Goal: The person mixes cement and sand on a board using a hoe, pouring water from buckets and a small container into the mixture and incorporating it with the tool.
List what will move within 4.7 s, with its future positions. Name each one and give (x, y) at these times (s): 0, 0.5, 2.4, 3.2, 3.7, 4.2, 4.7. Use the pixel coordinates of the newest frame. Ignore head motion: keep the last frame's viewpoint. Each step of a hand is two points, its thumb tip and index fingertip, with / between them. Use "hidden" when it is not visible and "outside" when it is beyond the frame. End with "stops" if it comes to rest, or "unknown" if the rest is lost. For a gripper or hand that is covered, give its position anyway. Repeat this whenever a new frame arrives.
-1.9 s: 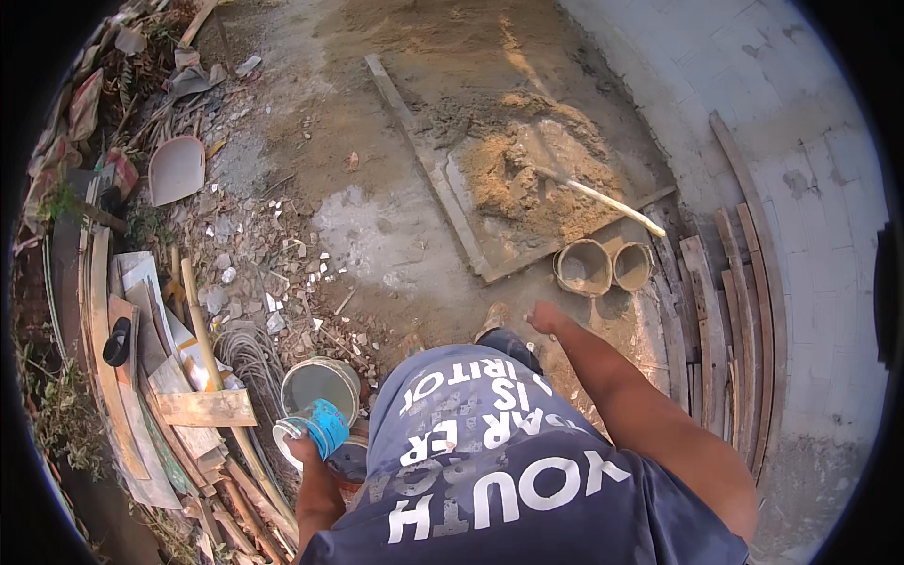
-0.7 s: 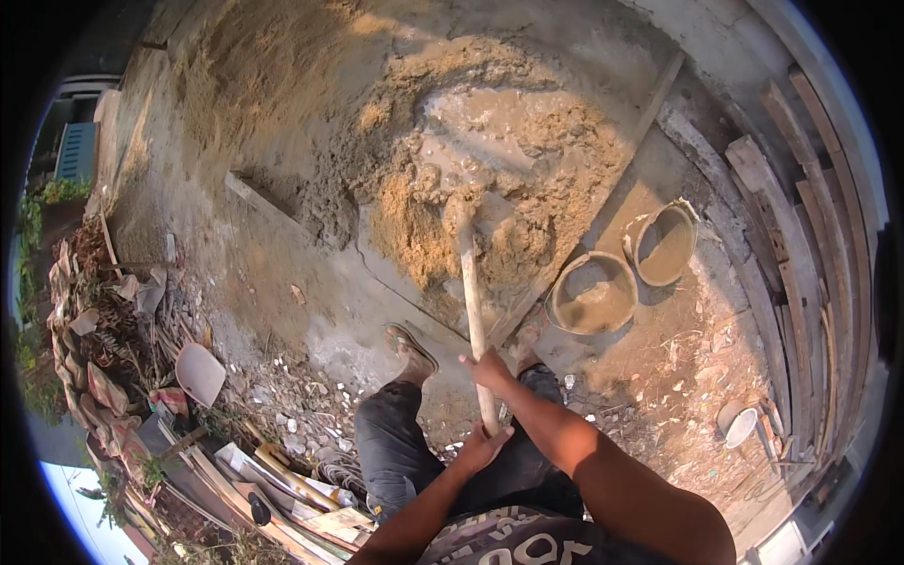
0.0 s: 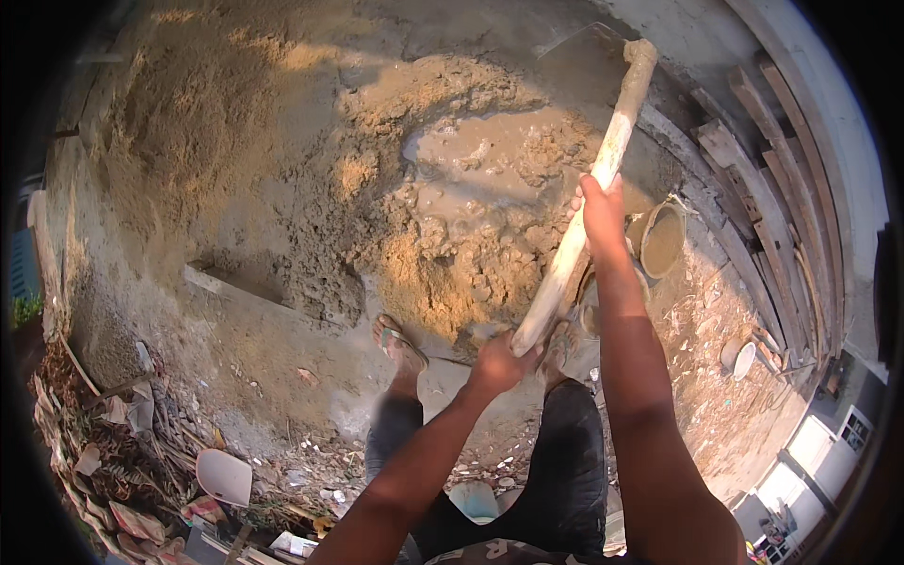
wooden-handled hoe: (593, 191) (537, 238) (506, 222) (520, 207) (552, 165) (546, 158) (557, 216)
left hand: (537, 348)/(521, 338) (525, 339)/(518, 346) (460, 347)/(448, 345) (443, 354)/(432, 349) (530, 281)/(523, 281) (514, 343)/(507, 342) (565, 389)/(553, 385)
right hand: (582, 176)/(591, 173) (515, 218)/(522, 220) (488, 219)/(499, 226) (487, 223)/(493, 230) (538, 151)/(549, 152) (519, 198)/(532, 193) (540, 249)/(549, 245)

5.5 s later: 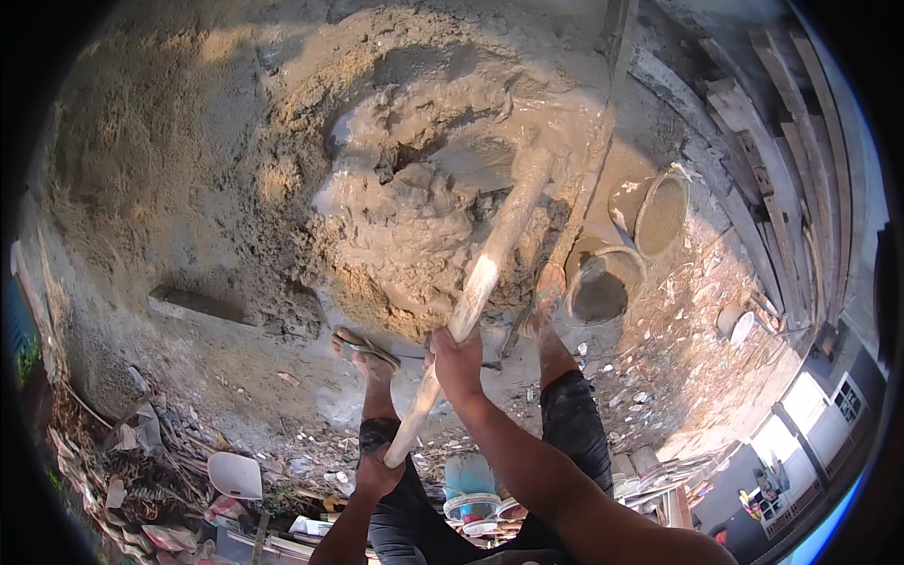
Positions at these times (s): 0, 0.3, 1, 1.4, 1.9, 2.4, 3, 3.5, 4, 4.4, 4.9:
wooden-handled hoe: (477, 290) (551, 197) (487, 307) (674, 346) (691, 363) (652, 414) (647, 433) (665, 462) (634, 480) (647, 476) (689, 445)
small blue and white paint pail: (476, 513) (476, 513) (476, 513) (476, 513) (476, 513) (476, 513) (476, 513) (472, 518) (472, 494) (472, 499) (498, 540)
left hand: (407, 457)/(398, 446) (504, 319)/(493, 307) (429, 501)/(415, 496) (650, 486)/(630, 478) (597, 478)/(594, 473) (616, 493)/(613, 492) (509, 527)/(501, 528) (479, 520)/(469, 518) (453, 496)/(449, 488) (471, 503)/(465, 501) (506, 541)/(502, 542)
right hand: (437, 324)/(449, 315) (551, 164)/(552, 170) (453, 355)/(466, 342) (649, 365)/(654, 352) (664, 370)/(664, 359) (651, 415)/(657, 412) (663, 441)/(667, 430) (683, 482)/(684, 471) (654, 505)/(656, 497) (665, 494)/(667, 485) (697, 452)/(701, 442)

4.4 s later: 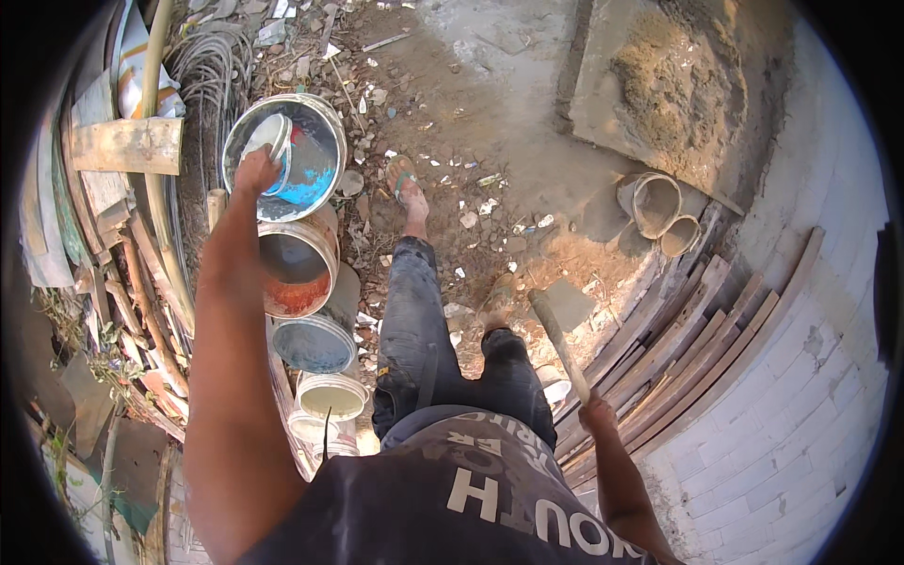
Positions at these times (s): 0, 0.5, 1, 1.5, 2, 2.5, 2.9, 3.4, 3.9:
wooden-handled hoe: (571, 367) (567, 394) (551, 397) (608, 384) (660, 369) (672, 353) (709, 329) (749, 291) (767, 276)
small blue and white paint pail: (287, 158) (301, 214) (486, 267) (611, 227) (718, 216) (721, 218) (725, 239) (724, 229) (729, 202)
left hand: (277, 160)/(268, 151) (314, 253)/(297, 246) (496, 295)/(493, 286) (618, 248)/(622, 235) (725, 231)/(729, 229) (732, 241)/(735, 239) (736, 257)/(740, 254) (738, 250)/(741, 242) (748, 222)/(743, 217)
right hand: (586, 405)/(593, 394) (568, 410)/(574, 403) (540, 410)/(538, 411) (605, 410)/(596, 414) (654, 384)/(648, 387) (671, 363)/(665, 366) (704, 342)/(702, 344) (747, 300)/(745, 305) (768, 293)/(765, 296)

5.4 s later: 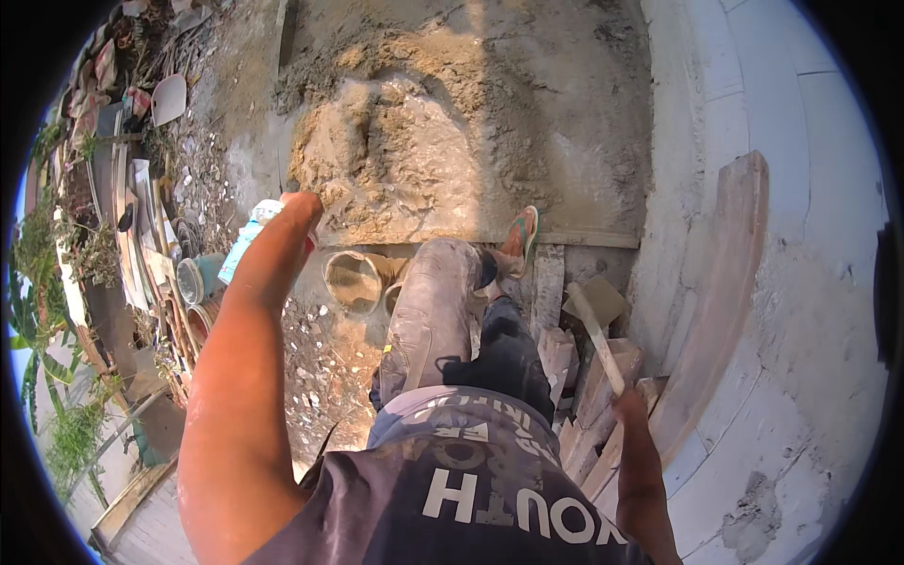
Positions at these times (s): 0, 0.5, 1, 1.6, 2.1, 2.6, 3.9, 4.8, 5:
wooden-handled hoe: (610, 367) (614, 351) (554, 314) (388, 219) (416, 234) (403, 238) (414, 246) (406, 218) (383, 171)
small blue and white paint pail: (261, 243) (296, 328) (313, 380) (290, 352) stops
left hand: (305, 238)/(306, 226) (289, 344)/(287, 339) (303, 392)/(286, 390) (417, 315)/(405, 310) (473, 327)/(472, 333) (465, 303)/(465, 296) (443, 349)/(442, 347) (425, 335)/(425, 329) (402, 277)/(400, 274)
right hand: (613, 396)/(627, 387) (621, 387)/(636, 376) (543, 327)/(557, 336) (378, 221)/(384, 216) (404, 253)/(412, 239) (399, 243)/(408, 230) (398, 263)/(410, 253) (381, 247)/(392, 237) (362, 190)/(373, 181)

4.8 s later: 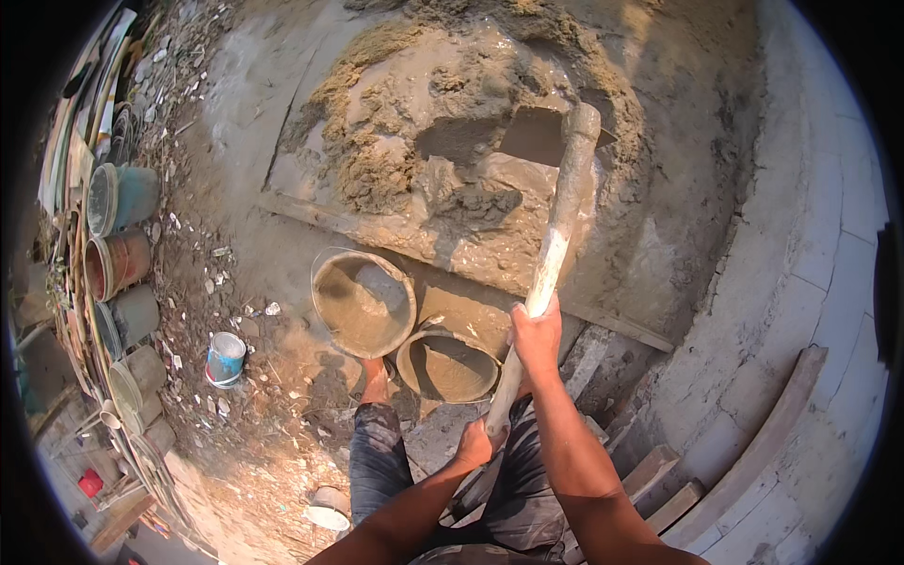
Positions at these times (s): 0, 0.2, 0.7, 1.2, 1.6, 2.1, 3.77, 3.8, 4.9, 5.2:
wooden-handled hoe: (548, 268) (537, 182) (536, 273) (494, 217) (574, 244) (503, 215) (558, 188) (542, 162) (404, 182) (444, 210)
left hand: (509, 429)/(500, 417) (484, 338)/(471, 328) (508, 424)/(497, 414) (525, 357)/(520, 358) (537, 418)/(532, 402) (526, 356)/(521, 357) (497, 358)/(488, 348) (498, 337)/(488, 329) (504, 332)/(499, 332) (596, 290)/(592, 284)
right hand: (519, 304)/(534, 292) (509, 195)/(526, 191) (516, 295)/(528, 285) (482, 222)/(496, 216) (541, 278)/(556, 267) (491, 212)/(507, 207) (499, 226)/(528, 209) (494, 203)/(522, 186) (400, 219)/(415, 195) (449, 225)/(454, 210)

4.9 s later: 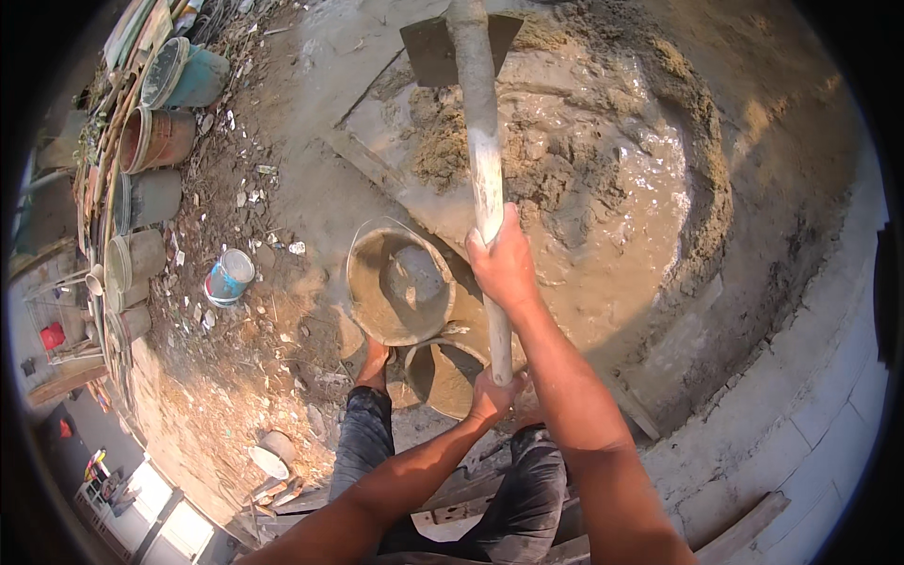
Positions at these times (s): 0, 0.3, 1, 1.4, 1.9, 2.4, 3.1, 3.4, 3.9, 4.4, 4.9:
wooden-handled hoe: (487, 191) (515, 236) (456, 170) (534, 250) (499, 165) (540, 206) (509, 232) (595, 158) (475, 224) (494, 134) (518, 205)
left hand: (521, 377)/(516, 373) (624, 372)/(620, 363) (511, 343)/(506, 339) (563, 425)/(557, 421) (520, 300)/(516, 306) (481, 399)/(477, 390) (486, 405)/(479, 400) (501, 278)/(490, 260) (375, 346)/(369, 337) (477, 229)/(470, 233) (440, 367)/(429, 361)
right hand: (474, 233)/(497, 213) (516, 255)/(525, 240) (442, 182)/(466, 171) (517, 272)/(533, 260) (487, 148)/(506, 146) (482, 270)/(501, 261) (482, 262)/(500, 257) (588, 130)/(603, 141) (437, 231)/(455, 236) (495, 95)/(531, 95) (456, 255)/(475, 248)

